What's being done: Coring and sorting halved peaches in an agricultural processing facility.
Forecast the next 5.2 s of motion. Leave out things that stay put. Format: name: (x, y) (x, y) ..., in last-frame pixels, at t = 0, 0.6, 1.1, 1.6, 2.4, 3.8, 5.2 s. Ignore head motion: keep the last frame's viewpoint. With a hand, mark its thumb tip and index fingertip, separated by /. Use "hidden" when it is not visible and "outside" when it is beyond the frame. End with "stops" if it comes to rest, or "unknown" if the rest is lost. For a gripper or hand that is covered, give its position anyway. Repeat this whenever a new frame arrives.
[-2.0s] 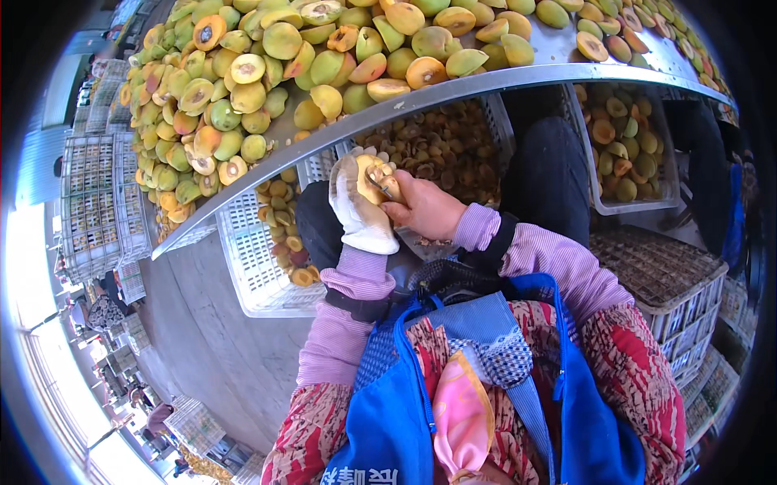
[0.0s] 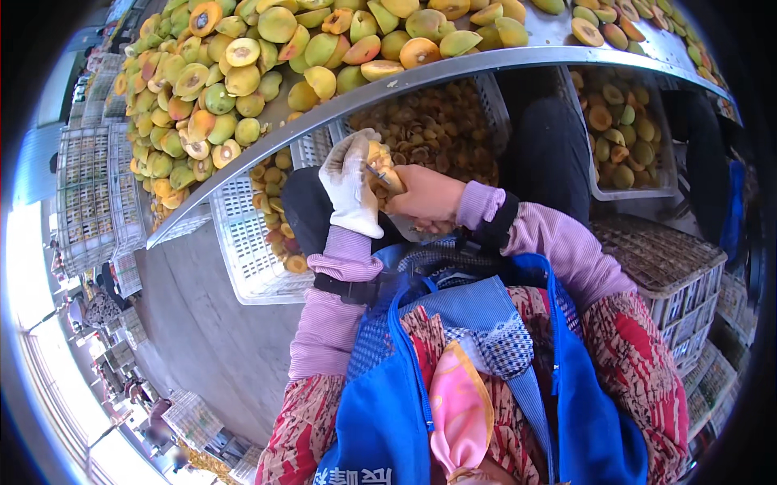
wooden-handled coring knife: (387, 179) (393, 182) (402, 159) (404, 149) (406, 132) (390, 154) (387, 164)
yellow-orange peach half: (321, 81) (321, 81) (321, 81) (321, 81) (330, 126) (368, 146) (361, 159)
left hand: (360, 143)/(366, 136) (359, 145)/(374, 139) (361, 142)/(370, 136) (248, 176)/(224, 165) (311, 104)/(315, 104) (330, 134)/(366, 130) (315, 149)/(355, 134)
right hand: (393, 210)/(388, 203) (395, 212)/(398, 207) (419, 171)/(418, 161) (448, 197)/(447, 194) (410, 149)/(416, 132) (385, 170)/(397, 161) (383, 184)/(394, 168)

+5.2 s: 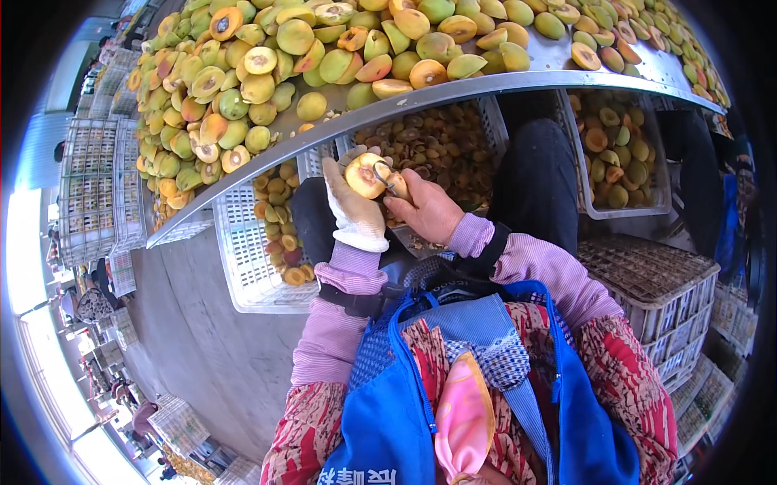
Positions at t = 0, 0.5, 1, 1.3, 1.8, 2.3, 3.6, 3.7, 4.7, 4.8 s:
wooden-handled coring knife: (392, 181) (387, 187) (392, 195) (402, 201) (407, 192) (429, 170) (381, 180) stops
yellow-orange peach half: (367, 175) (370, 183) (377, 187) (387, 189) (394, 178) (239, 162) hidden hidden hidden hidden
yellow-green peach half: (312, 105) (312, 105) (312, 105) (312, 105) (312, 105) (312, 105) (363, 173) stops
left hand: (324, 162)/(362, 151) (317, 163)/(371, 159) (339, 157)/(373, 162) (389, 153)/(398, 173) (373, 140)/(400, 156) (251, 151)/(233, 148) (313, 160)/(362, 152) (311, 162)/(360, 153) (331, 157)/(363, 160) (326, 157)/(363, 160)
right hand: (388, 199)/(398, 185) (391, 211)/(398, 191) (392, 219)/(387, 211) (403, 230)/(402, 226) (408, 212)/(422, 217) (417, 188)/(427, 184) (377, 200)/(391, 183) (378, 200)/(390, 183) (388, 208)/(388, 192) (390, 206)/(390, 191)

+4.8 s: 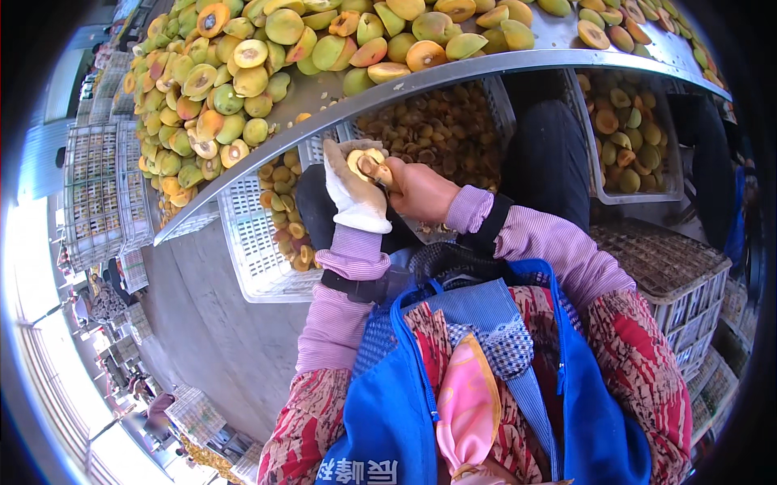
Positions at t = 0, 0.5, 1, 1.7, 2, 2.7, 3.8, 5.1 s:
wooden-handled coring knife: (380, 172) (393, 183) (406, 194) (413, 171) (454, 131) (384, 158) (389, 155) (387, 168)
yellow-green peach half: (364, 164) (377, 176) (389, 188) (381, 164) hidden hidden hidden hidden
orange-fleshed peach half: hidden hidden hidden hidden hidden (299, 140) (367, 143) (369, 156)
left hand: (325, 148)/(363, 148) (336, 137)/(377, 151) (368, 144)/(394, 165) (337, 130)/(373, 141) (225, 167)/(227, 167) (259, 135)/(290, 119) (335, 134)/(359, 127) (321, 133)/(358, 128)
right hand: (393, 195)/(393, 178) (399, 206)/(396, 190) (409, 225)/(420, 219) (432, 188)/(442, 197) (438, 153)/(446, 144) (379, 176)/(386, 168) (382, 176)/(392, 171) (387, 189)/(394, 170)

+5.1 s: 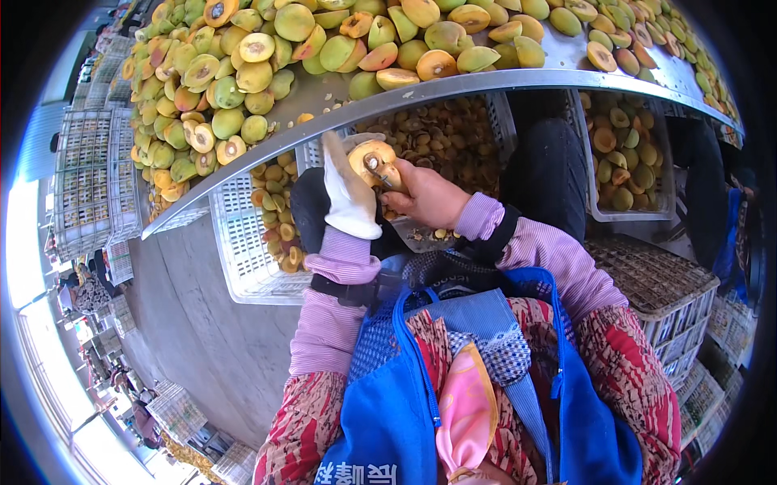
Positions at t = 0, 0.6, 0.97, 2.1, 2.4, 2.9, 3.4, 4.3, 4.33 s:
wooden-handled coring knife: (387, 175) (390, 179) (394, 185) (410, 204) (420, 208) (422, 214) (413, 207) (416, 135) (421, 136)
orange-fleshed peach half: (370, 161) (378, 169) (381, 168) (401, 192) (395, 192) (391, 199) (399, 184) (371, 167) (366, 166)
left hand: (324, 135)/(361, 131) (351, 140)/(375, 147) (367, 142)/(379, 144) (403, 176)/(410, 176) (413, 177)/(412, 169) (414, 188)/(418, 182) (380, 156)/(402, 159) (362, 164)/(357, 145) (341, 154)/(357, 146)
right hand: (387, 195)/(394, 176) (391, 208)/(394, 189) (392, 216)/(402, 215) (409, 230)/(421, 227) (412, 233)/(421, 229) (424, 238)/(427, 232) (414, 234)/(421, 232) (423, 156)/(430, 143) (419, 156)/(428, 142)

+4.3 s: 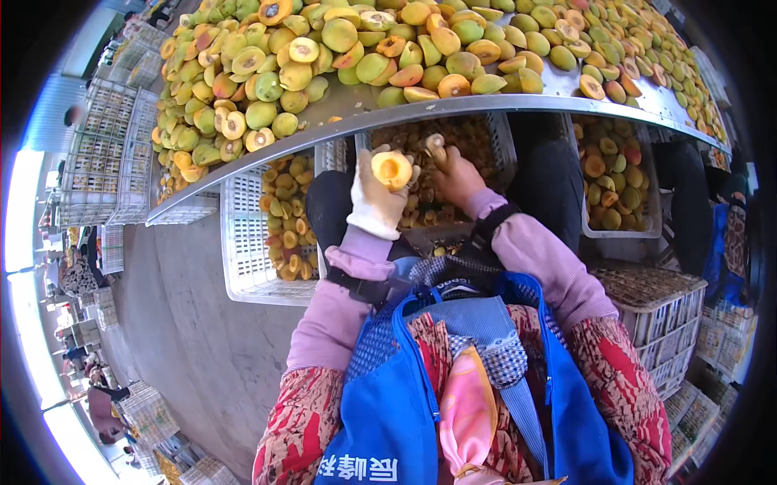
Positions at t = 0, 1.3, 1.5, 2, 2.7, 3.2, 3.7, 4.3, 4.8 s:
wooden-handled coring knife: (438, 153) (408, 169) (415, 171) (407, 168) (409, 176) (413, 188) (416, 193) (408, 190) (407, 195)
green-skinned peach half: (260, 115) (380, 158) (396, 158) (388, 161) (396, 169) (401, 180) (404, 183) (398, 168) (402, 168)
left hand: (371, 154)/(384, 151) (347, 139)/(377, 135) (369, 143)/(385, 135) (354, 138)/(381, 132) (361, 135)/(390, 135) (385, 139)/(405, 156) (399, 143)/(413, 159) (374, 144)/(392, 149) (386, 145)/(402, 147)
right hand: (435, 170)/(444, 159) (404, 183)/(413, 176) (408, 185)/(417, 184) (405, 186)/(416, 175) (410, 198)/(421, 184) (413, 214)/(416, 197) (419, 222)/(415, 212) (404, 224)/(405, 220) (405, 226)/(408, 225)

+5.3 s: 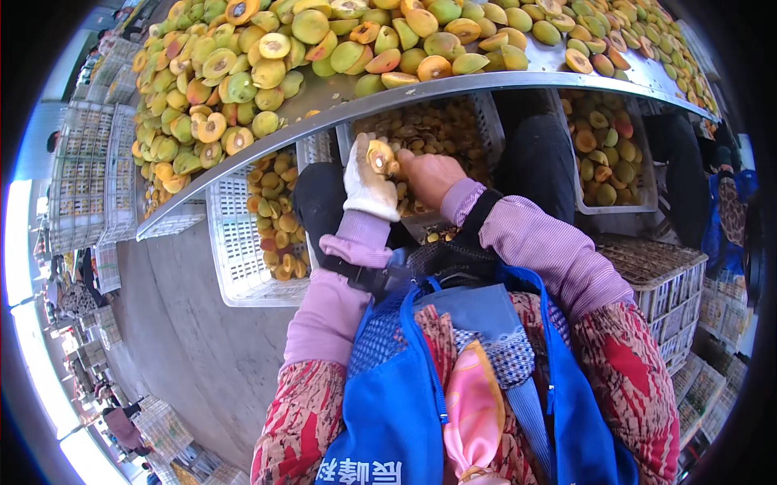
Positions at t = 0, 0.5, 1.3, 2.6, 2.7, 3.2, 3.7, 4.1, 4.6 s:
wooden-handled coring knife: (398, 165) (398, 157) (397, 144) (388, 171) (389, 168) (396, 167) (388, 168) (386, 169) (393, 174)
green-skinned peach half: (381, 158) (332, 154) hidden hidden hidden hidden hidden hidden hidden
pale yellow peach half: (239, 141) (239, 141) (268, 119) (378, 156) (380, 155) (376, 142) (372, 151) (373, 152) (382, 159)
left hand: (361, 137)/(371, 136) (292, 156)/(296, 144) (272, 123)/(255, 121) (344, 142)/(372, 143) (352, 139)/(374, 141) (346, 136)/(364, 126) (338, 140)/(368, 136) (326, 145)/(368, 138) (332, 135)/(382, 143)
right hand: (413, 170)/(413, 165) (423, 206)/(428, 195) (389, 167)/(397, 164) (404, 194)/(405, 175) (402, 190)/(403, 171) (392, 185)/(398, 183) (389, 188)/(398, 169) (388, 187)/(398, 172) (398, 198)/(401, 182)

